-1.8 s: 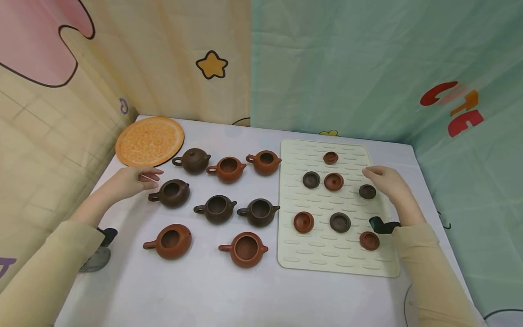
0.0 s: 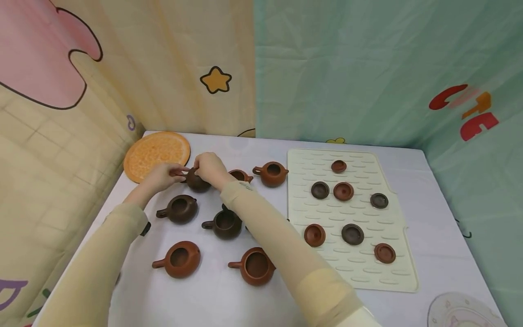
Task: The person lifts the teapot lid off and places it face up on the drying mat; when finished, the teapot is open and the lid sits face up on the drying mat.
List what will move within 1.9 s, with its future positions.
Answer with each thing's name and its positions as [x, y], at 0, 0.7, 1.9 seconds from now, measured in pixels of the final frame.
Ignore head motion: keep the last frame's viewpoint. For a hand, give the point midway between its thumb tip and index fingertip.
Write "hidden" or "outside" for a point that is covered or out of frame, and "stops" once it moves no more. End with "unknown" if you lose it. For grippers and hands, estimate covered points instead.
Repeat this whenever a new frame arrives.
dark brown teapot lid: [198, 173] [278, 143] [374, 174]
right hand: [192, 171] [281, 140] [380, 166]

